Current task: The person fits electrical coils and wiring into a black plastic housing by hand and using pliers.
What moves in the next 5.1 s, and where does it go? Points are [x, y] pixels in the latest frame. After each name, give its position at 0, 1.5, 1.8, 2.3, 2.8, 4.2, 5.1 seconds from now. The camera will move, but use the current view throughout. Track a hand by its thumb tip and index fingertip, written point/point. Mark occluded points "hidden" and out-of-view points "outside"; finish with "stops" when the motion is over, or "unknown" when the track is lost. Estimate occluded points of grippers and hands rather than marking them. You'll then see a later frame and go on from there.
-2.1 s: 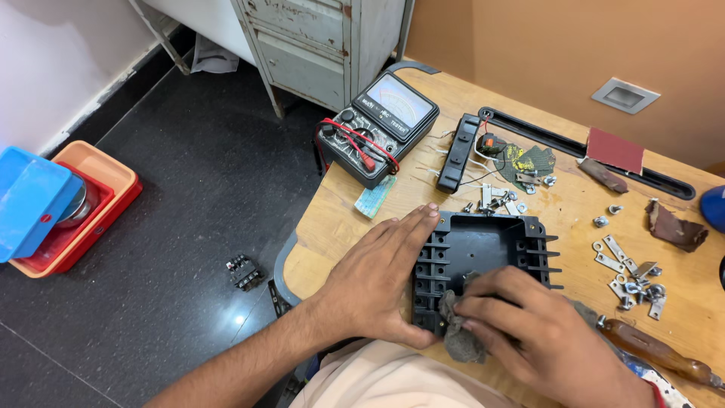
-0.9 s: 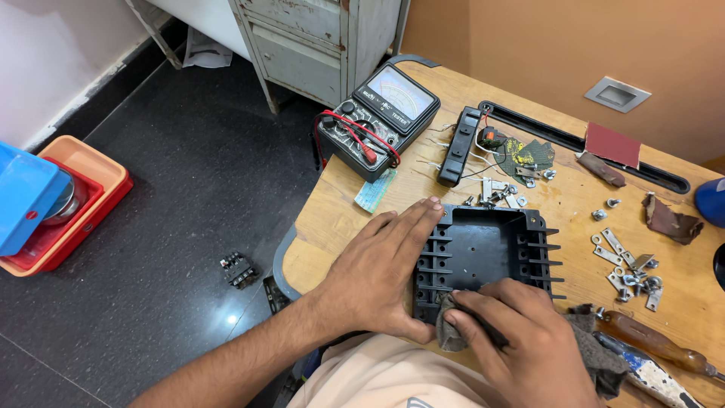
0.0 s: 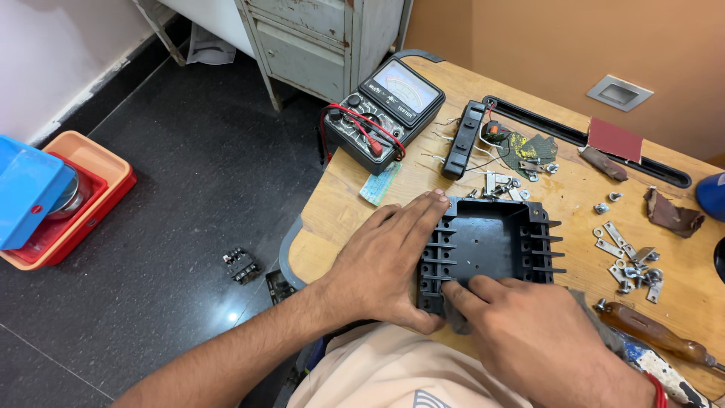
black plastic finned housing: [488, 256] [486, 271] [486, 271] [488, 239] [492, 239] [495, 252] [492, 252]
grey cleaning rag: [583, 315] [391, 251] [403, 235] [303, 243] [307, 245] [294, 252] [294, 242]
left hand: [436, 322]/[438, 198] [422, 190]/[429, 134] [405, 254]/[405, 219] [416, 250]/[428, 225] [423, 255]/[436, 231] [434, 265]/[438, 243] [417, 257]/[426, 243]
right hand: [483, 332]/[460, 290] [465, 227]/[436, 183] [515, 229]/[501, 216] [469, 264]/[467, 249] [465, 262]/[466, 248] [462, 269]/[465, 251] [455, 273]/[466, 258]

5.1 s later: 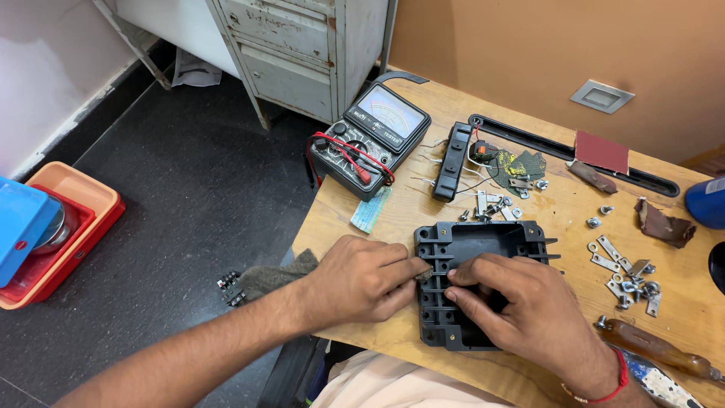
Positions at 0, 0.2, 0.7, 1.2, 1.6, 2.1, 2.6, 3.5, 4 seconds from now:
grey cleaning rag: [283, 278] [284, 283] [277, 285] [285, 290] [287, 293] [286, 287] [290, 279] [303, 280] [296, 279]
left hand: [411, 285]/[419, 270] [412, 287]/[413, 269] [402, 297]/[419, 279] [409, 303]/[427, 280] [414, 288]/[420, 277] [410, 303]/[434, 280] [406, 301]/[415, 281] [413, 308]/[435, 295] [417, 320]/[436, 294]
right hand: [451, 299]/[461, 283] [451, 300]/[461, 283] [452, 296]/[463, 280] [454, 296]/[463, 279] [452, 297]/[466, 281] [457, 297]/[474, 283] [455, 295]/[469, 282] [458, 292]/[475, 280] [460, 293]/[476, 281]

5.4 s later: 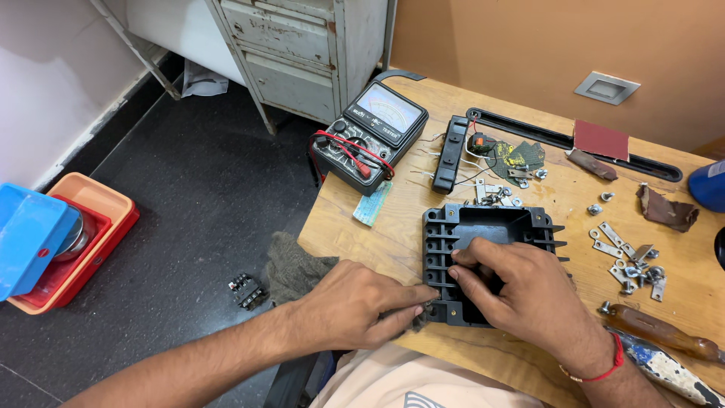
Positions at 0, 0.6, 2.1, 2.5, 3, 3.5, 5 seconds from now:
black plastic finned housing: [489, 265] [489, 264] [491, 269] [489, 271] [491, 270] [541, 276] [550, 294]
grey cleaning rag: [300, 271] [294, 263] [289, 249] [290, 248] [371, 241] [424, 281] [433, 312]
left hand: [415, 315]/[433, 297] [398, 311]/[398, 291] [421, 263]/[431, 236] [399, 256]/[415, 234] [377, 224]/[383, 208] [408, 256]/[406, 194] [478, 186]/[460, 133]
right hand: [454, 276]/[468, 266] [454, 276]/[468, 265] [454, 282]/[470, 272] [452, 281]/[466, 271] [458, 286]/[468, 270] [513, 282]/[511, 269] [531, 340]/[566, 222]

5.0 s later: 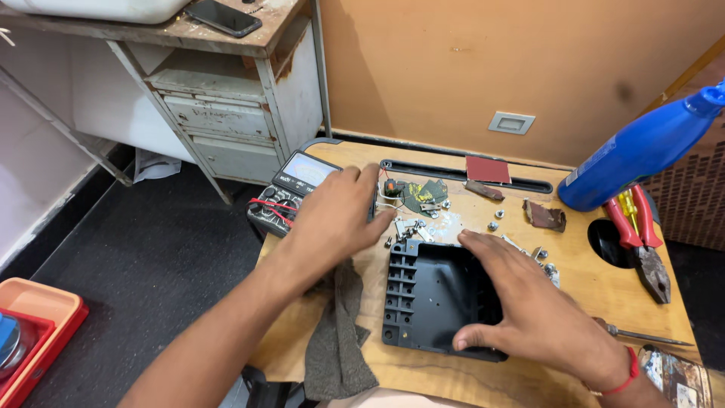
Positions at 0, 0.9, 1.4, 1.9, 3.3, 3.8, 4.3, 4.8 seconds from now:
black plastic finned housing: [444, 299] [447, 303] [452, 311] [452, 311] [452, 305] [449, 289] [409, 147] [400, 160]
black coil assembly with white wires: [373, 198] [369, 188] [414, 223] [433, 261] [557, 262] [577, 308] [543, 313] [536, 299]
left hand: [391, 215]/[371, 174] [370, 206]/[355, 170] [413, 229]/[415, 189] [414, 245]/[433, 229] [431, 303]/[377, 253] [410, 267]/[383, 242] [382, 139]/[365, 141] [376, 156]/[359, 135]
right hand: [451, 343]/[464, 235] [497, 317]/[492, 270] [496, 267]/[506, 213] [479, 242]/[469, 222] [610, 249]/[601, 220] [640, 297]/[627, 261] [599, 303]/[587, 269] [591, 297]/[584, 262]

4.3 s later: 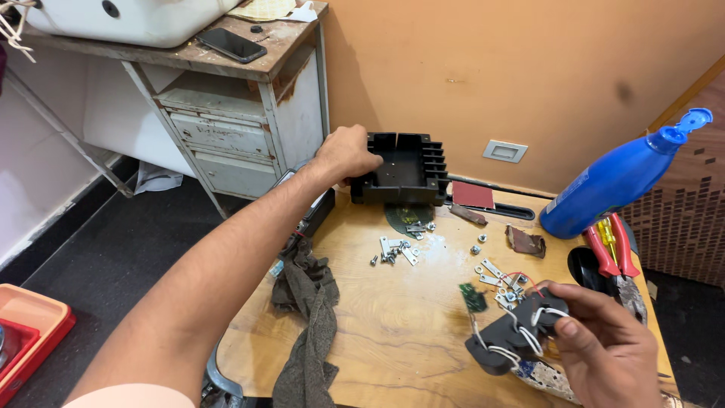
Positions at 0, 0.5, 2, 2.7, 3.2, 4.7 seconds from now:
black plastic finned housing: [398, 169] [391, 181] [385, 180] stops
black coil assembly with white wires: [518, 331] [511, 317] [445, 272] [446, 293] [431, 288] [429, 262]
left hand: [373, 161]/[358, 162] [367, 176]/[353, 156] [455, 277]/[448, 262] [451, 300]/[467, 297] [430, 281]/[438, 291] [440, 291]/[431, 236]
right hand: [568, 323]/[559, 290] [560, 316]/[556, 283] [468, 279]/[475, 272] [475, 287]/[483, 296] [482, 287]/[480, 286] [456, 287]/[471, 273]

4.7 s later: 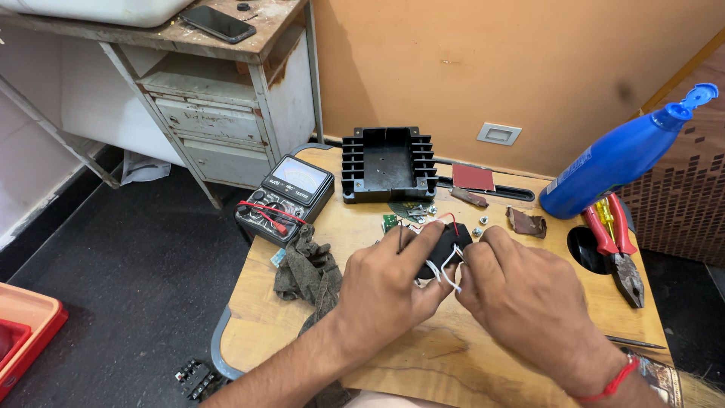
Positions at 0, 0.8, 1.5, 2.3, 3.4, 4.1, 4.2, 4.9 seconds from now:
black coil assembly with white wires: [436, 249] [438, 243] [438, 232] [453, 227] [408, 228] [416, 217] [413, 215] [407, 221]
left hand: [448, 277]/[438, 223] [462, 262]/[454, 232] [448, 252]/[440, 205] [446, 237]/[448, 201] [401, 205]/[413, 225] [401, 205]/[413, 194] [393, 196]/[407, 196] [389, 206]/[403, 213]
right hand: [463, 273]/[478, 259] [473, 268]/[479, 256] [459, 251]/[457, 253] [473, 252]/[482, 256] [569, 271]/[554, 273] [510, 264]/[492, 276] [517, 266]/[505, 290] [492, 278]/[483, 264]

